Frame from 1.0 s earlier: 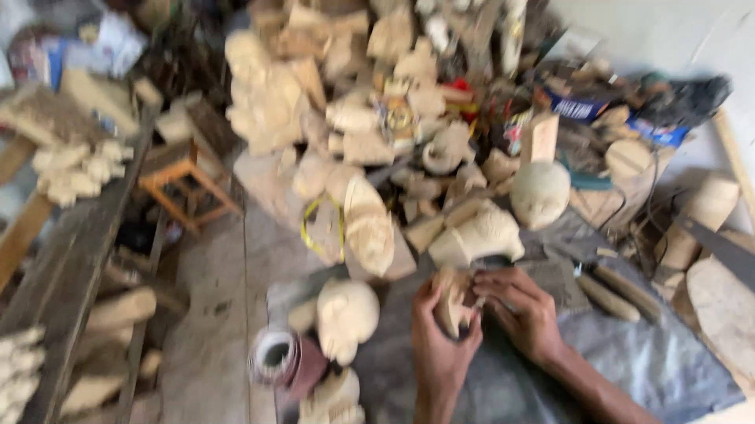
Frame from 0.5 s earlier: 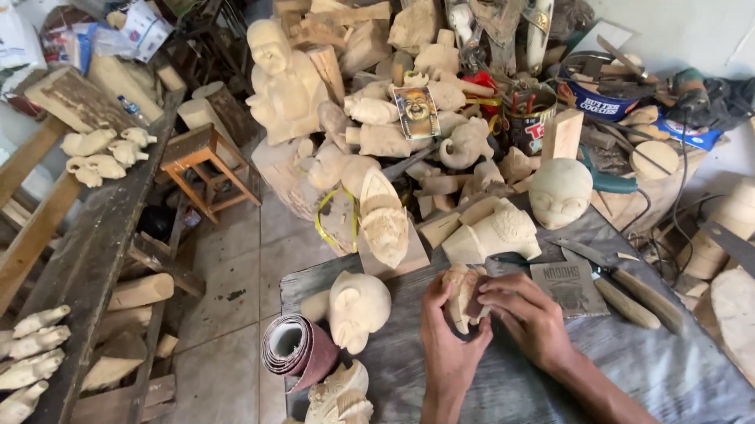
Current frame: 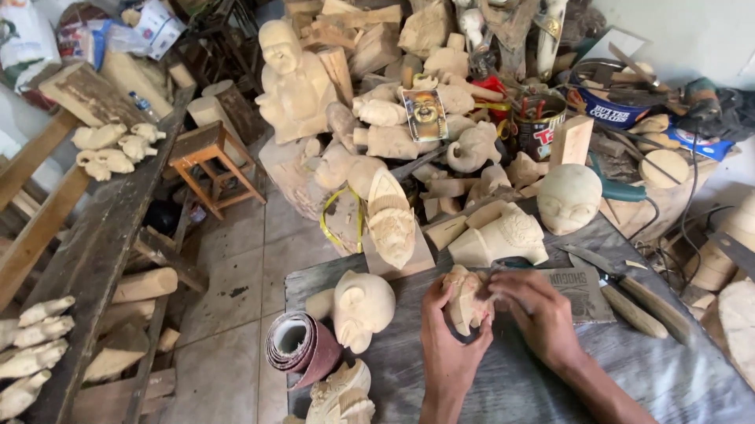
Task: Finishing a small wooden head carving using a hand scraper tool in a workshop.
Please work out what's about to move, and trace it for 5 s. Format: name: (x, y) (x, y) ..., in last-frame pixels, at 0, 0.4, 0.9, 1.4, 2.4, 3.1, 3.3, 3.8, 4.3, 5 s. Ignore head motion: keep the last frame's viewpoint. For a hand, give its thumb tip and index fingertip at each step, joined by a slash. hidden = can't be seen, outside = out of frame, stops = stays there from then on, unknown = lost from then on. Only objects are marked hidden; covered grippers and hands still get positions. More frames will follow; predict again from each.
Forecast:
small wooden head carving: (465, 299) (464, 295) (465, 292) (476, 293) (481, 299) (466, 292) (465, 291) stops
small folded piece of dark sandpaper: (490, 291) (481, 294) (488, 287) (500, 278) (508, 284) (489, 284) (493, 278) (488, 284) stops
right hand: (497, 300)/(492, 286) (491, 299)/(482, 295) (497, 286)/(492, 282) (508, 280)/(502, 277) (513, 287)/(506, 280) (500, 284)/(492, 279) (500, 281)/(495, 276) (494, 291)/(489, 286) (497, 290)/(491, 285) (496, 282)/(488, 278)

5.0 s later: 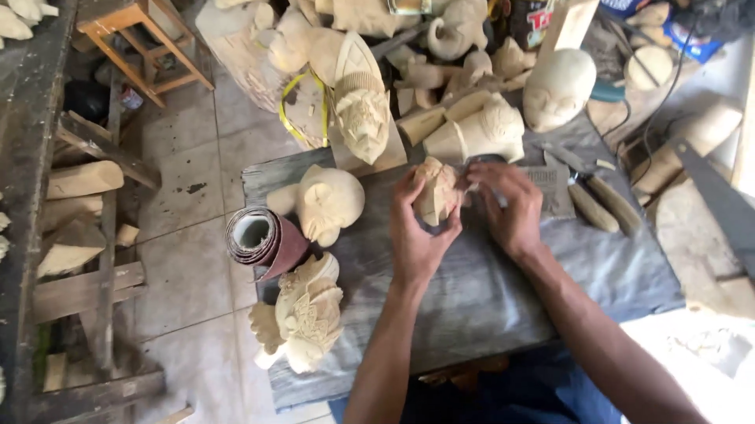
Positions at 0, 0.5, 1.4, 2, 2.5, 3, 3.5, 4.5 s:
left hand: (457, 209)/(422, 174) (461, 208)/(430, 178) (466, 206)/(431, 178) (431, 190)/(422, 179) (439, 183)/(422, 162) (451, 208)/(417, 175) stops
right hand: (476, 181)/(467, 177) (485, 190)/(476, 178) (489, 182)/(476, 176) (485, 190)/(466, 193) unknown

